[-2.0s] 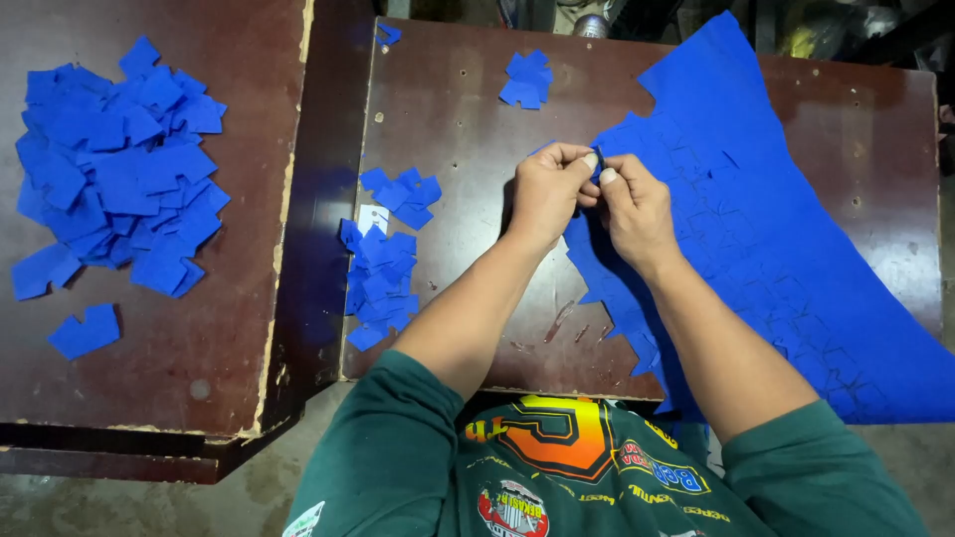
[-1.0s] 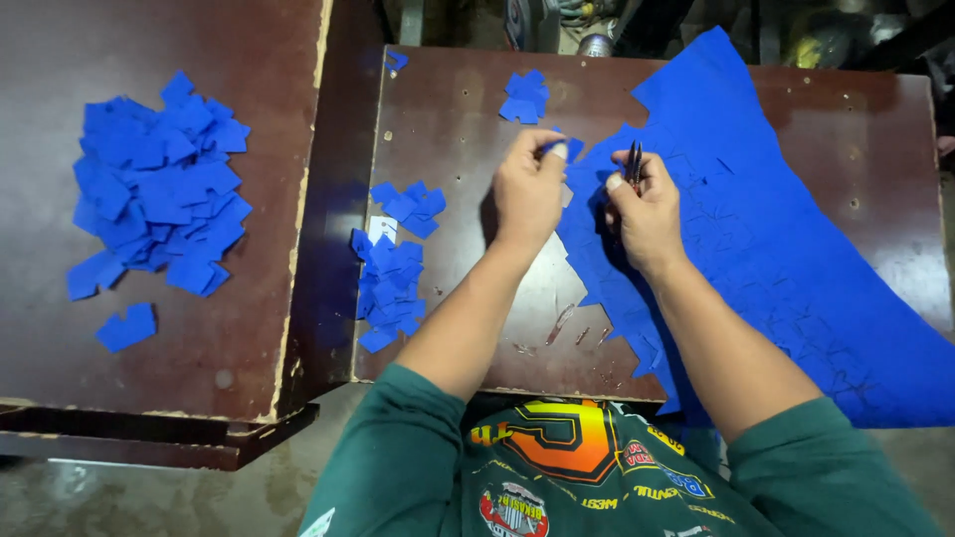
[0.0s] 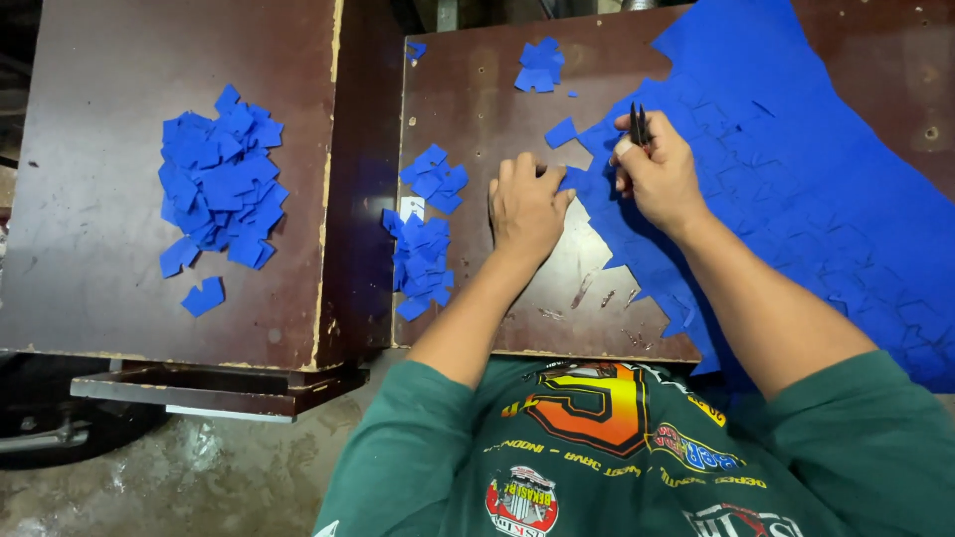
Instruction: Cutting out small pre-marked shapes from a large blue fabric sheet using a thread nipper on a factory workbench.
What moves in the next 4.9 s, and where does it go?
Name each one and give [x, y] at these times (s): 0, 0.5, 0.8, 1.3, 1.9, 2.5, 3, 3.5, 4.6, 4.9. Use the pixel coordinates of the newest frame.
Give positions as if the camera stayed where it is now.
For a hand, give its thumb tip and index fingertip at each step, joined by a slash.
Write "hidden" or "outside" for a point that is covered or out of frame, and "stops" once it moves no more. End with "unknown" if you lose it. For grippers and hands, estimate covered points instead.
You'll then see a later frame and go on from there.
large blue fabric sheet: [783, 201] [765, 200] [767, 198] [759, 185] [743, 168] [750, 167] [741, 161] [738, 163] [756, 165] [760, 160]
red and black thread nipper: [637, 131] [727, 140] [727, 123] [720, 119] [711, 110] [743, 135] [742, 128] [737, 128] [748, 122] [745, 118]
left hand: [570, 194]/[562, 176] [556, 189]/[554, 187] [548, 190]/[555, 167] [532, 190]/[541, 164] [542, 198]/[552, 182] [596, 236]/[601, 198] [552, 202]/[564, 179] [591, 214]/[581, 209] [632, 210]/[623, 216] [604, 194]/[615, 203]
right hand: [621, 147]/[619, 130] [738, 140]/[746, 142] [742, 130]/[745, 118] [738, 123]/[730, 115] [728, 109]/[716, 100] [755, 146]/[754, 124] [750, 142]/[749, 114] [746, 138]/[744, 113] [754, 133]/[753, 107] [754, 136]/[754, 108]

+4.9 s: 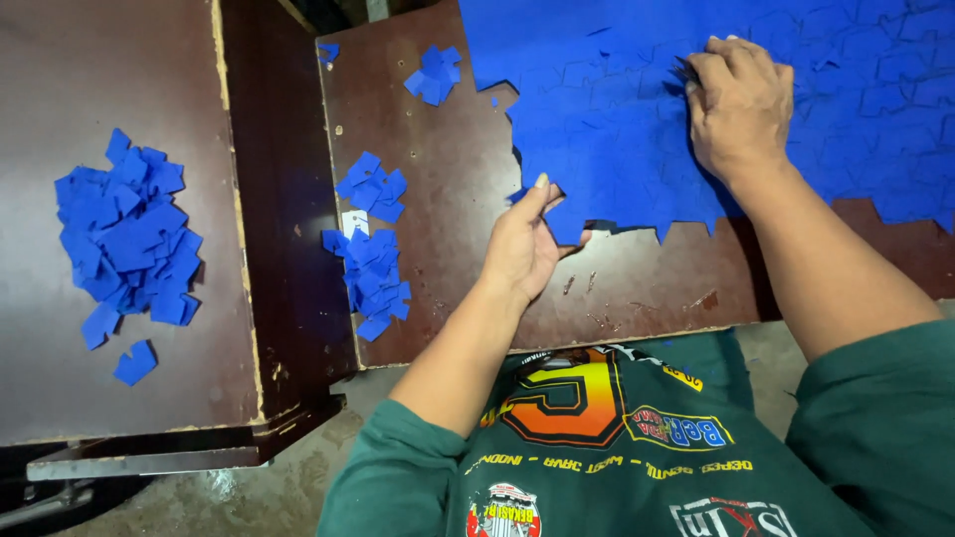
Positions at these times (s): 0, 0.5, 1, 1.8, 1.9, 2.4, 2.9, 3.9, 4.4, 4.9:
large blue fabric sheet: [701, 116] [697, 127] [716, 123] [745, 94] [756, 89] [754, 96] [744, 98] [724, 106] [721, 110] [719, 112]
red and black thread nipper: [683, 72] [675, 92] [668, 101] [652, 266] [647, 262] [633, 226] [638, 222] [630, 224] [632, 215] [632, 212]
left hand: [547, 177]/[561, 184] [604, 198]/[577, 215] [587, 206]/[569, 214] [613, 177]/[602, 174] [612, 174]/[598, 173] [618, 173]/[605, 175] [620, 176]/[607, 179] [614, 180]/[606, 180] [614, 183]/[608, 184] [617, 188]/[612, 190]
right hand: [695, 89]/[690, 59] [690, 93]/[679, 71] [682, 93]/[669, 72] [644, 235]/[619, 236] [639, 229]/[615, 232] [632, 216]/[613, 224] stops

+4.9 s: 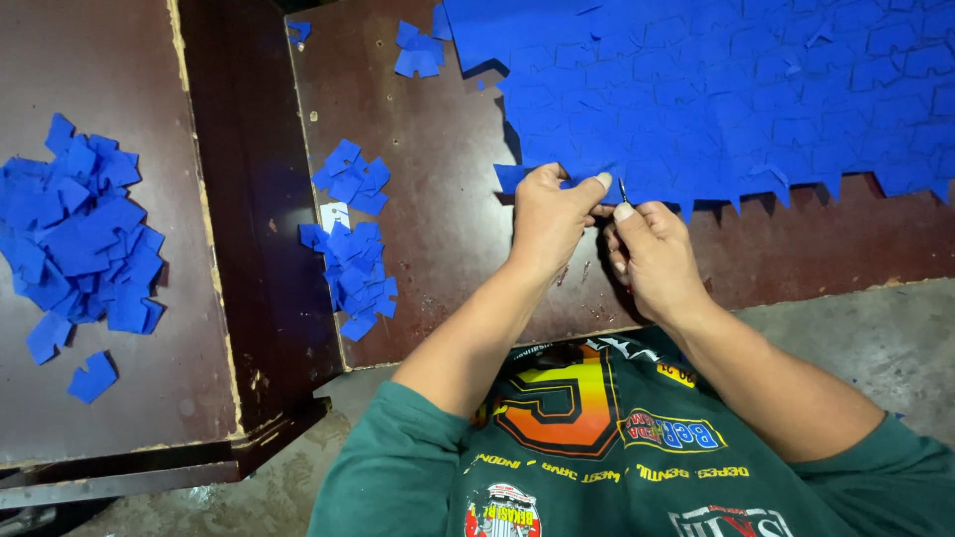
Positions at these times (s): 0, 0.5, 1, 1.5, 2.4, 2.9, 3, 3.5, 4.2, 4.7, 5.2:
large blue fabric sheet: [713, 97] [711, 98] [705, 103] [701, 107] [700, 110] [700, 111] [700, 112] [735, 131] [709, 160] [701, 150] [678, 134]
red and black thread nipper: [624, 201] [621, 201] [617, 204] [616, 204] [614, 205] [610, 227] [607, 249] [642, 122] [635, 149] [639, 152] [566, 181]
left hand: [610, 177]/[603, 179] [604, 198]/[599, 188] [601, 202]/[593, 195] [599, 205]/[594, 200] [598, 210]/[593, 203] [586, 201]/[586, 198] [578, 200]/[579, 198] [555, 178]/[548, 177] [557, 165]/[528, 173] [514, 167]/[525, 170] [515, 162]/[516, 167]
right hand: [621, 209]/[607, 214] [619, 212]/[602, 219] [612, 209]/[608, 249] [609, 210]/[605, 252] [610, 209]/[604, 254] [599, 231]/[596, 271] [618, 263]/[599, 265] [641, 137]/[658, 115] [630, 171]/[661, 157] [635, 170]/[666, 165] [564, 176]/[548, 182]

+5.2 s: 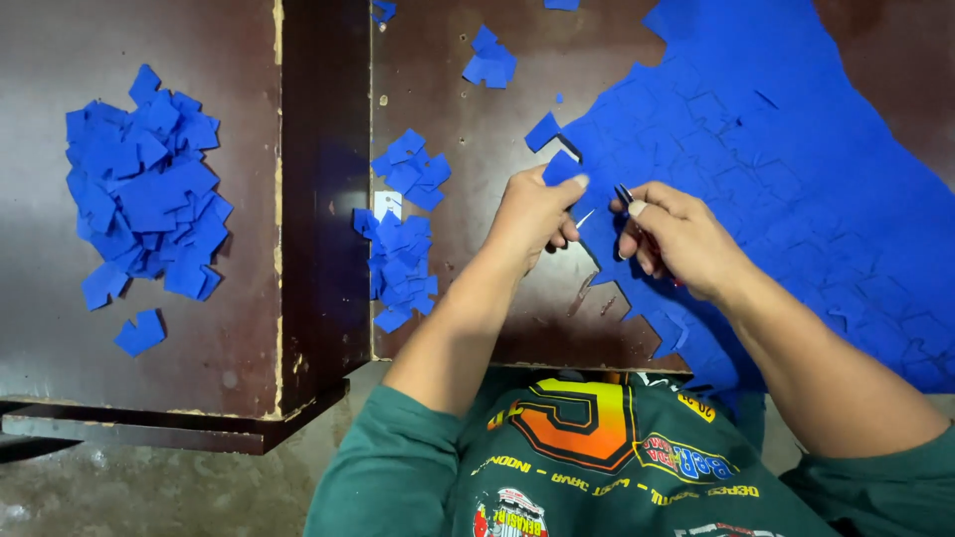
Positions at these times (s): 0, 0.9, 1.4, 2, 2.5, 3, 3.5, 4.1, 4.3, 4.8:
large blue fabric sheet: [761, 186] [747, 182] [753, 182] [751, 183] [746, 179] [746, 178] [745, 181] stops
red and black thread nipper: [633, 212] [639, 245] [634, 253] [616, 217] [615, 217] [612, 214] [611, 214] [609, 209] [604, 204] [600, 199]
small blue fabric cutout: [564, 172] [563, 174] [560, 179] [562, 180] [560, 179] [560, 182] [561, 183] [562, 186] [568, 191] [570, 194]
left hand: [583, 183]/[580, 186] [589, 179]/[584, 189] [575, 189]/[580, 199] [585, 194]/[579, 210] [580, 195]/[576, 208] [586, 195]/[574, 211] [583, 196]/[573, 212] [582, 206]/[574, 215] [585, 209]/[577, 216] [586, 213]/[580, 219]
right hand: [633, 208]/[613, 209] [623, 221]/[609, 236] [617, 227]/[607, 240] [617, 216]/[604, 234] [616, 215]/[601, 229] [616, 219]/[602, 231] [616, 220]/[602, 228] [613, 216]/[599, 226] [611, 214]/[598, 223] [607, 210]/[594, 220]

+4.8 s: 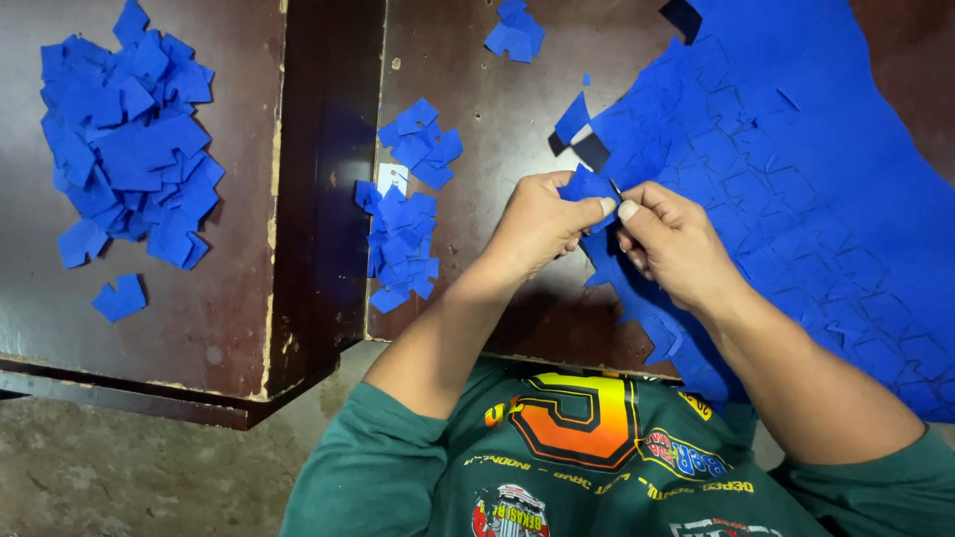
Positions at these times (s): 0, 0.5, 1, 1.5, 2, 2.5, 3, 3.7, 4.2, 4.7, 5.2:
large blue fabric sheet: [776, 194] [774, 195] [774, 197] [774, 198] [844, 227] stops
red and black thread nipper: [619, 195] [615, 193] [613, 190] [612, 188] [644, 213] [716, 190] [725, 176] [714, 188] [701, 189] [708, 170] [708, 166]
small blue fabric cutout: [589, 188] [584, 187] [583, 187] [587, 191] [577, 179] [620, 164] [669, 193] [700, 116] [708, 110] stops
left hand: [604, 210]/[597, 216] [601, 196]/[592, 216] [597, 200]/[591, 216] [602, 209]/[598, 217] [586, 203]/[588, 197] [613, 193]/[624, 181] [640, 213]/[669, 157] [678, 138]/[672, 128] [683, 136]/[678, 143] stops
right hand: [626, 208]/[610, 218] [621, 207]/[606, 214] [620, 206]/[606, 212] [620, 203]/[608, 209] [645, 182]/[621, 184] [731, 160]/[702, 160] [683, 186]/[704, 146] [724, 177]/[700, 154] [716, 173]/[689, 171] stops

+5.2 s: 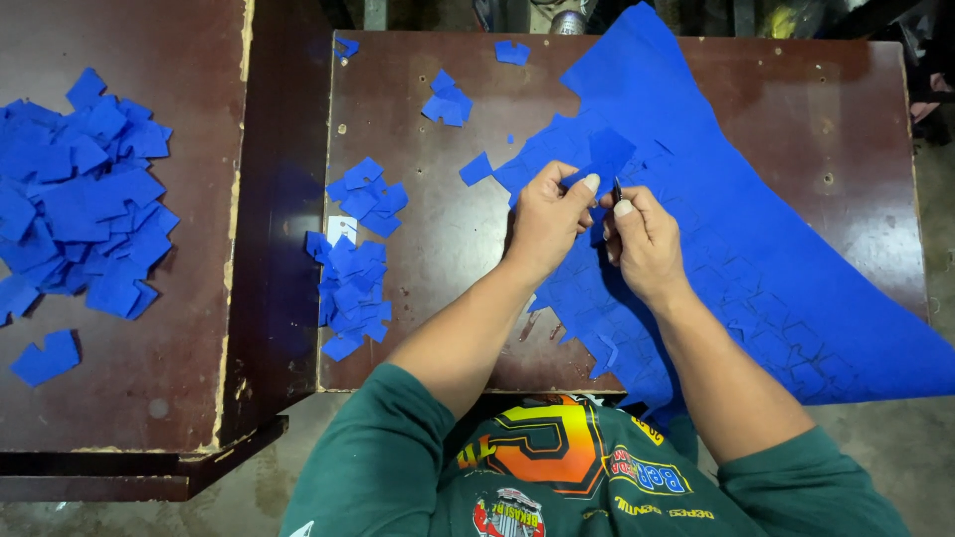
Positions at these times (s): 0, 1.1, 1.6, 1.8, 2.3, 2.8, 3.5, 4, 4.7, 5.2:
red and black thread nipper: [615, 200] [619, 195] [624, 193] [627, 191] [628, 189] [660, 192] [647, 213] [600, 206] [604, 200] [603, 197]
small blue fabric cutout: [609, 154] [612, 158] [619, 164] [622, 165] [624, 180] [619, 201] [591, 169] stops
left hand: [594, 179]/[591, 186] [598, 187]/[594, 195] [600, 192]/[598, 200] [604, 196]/[602, 203] [606, 210]/[607, 208] [601, 205]/[600, 190] [571, 176]/[572, 179] [573, 171]/[572, 171] [580, 176]/[580, 176] [579, 179]/[579, 177]
right hand: [622, 202]/[604, 207] [625, 200]/[607, 206] [627, 198]/[611, 208] [628, 198]/[615, 215] [632, 199]/[620, 215] [636, 191]/[642, 185] [662, 188]/[637, 169] [609, 211]/[587, 203] [612, 205]/[590, 209] [611, 203]/[591, 213]

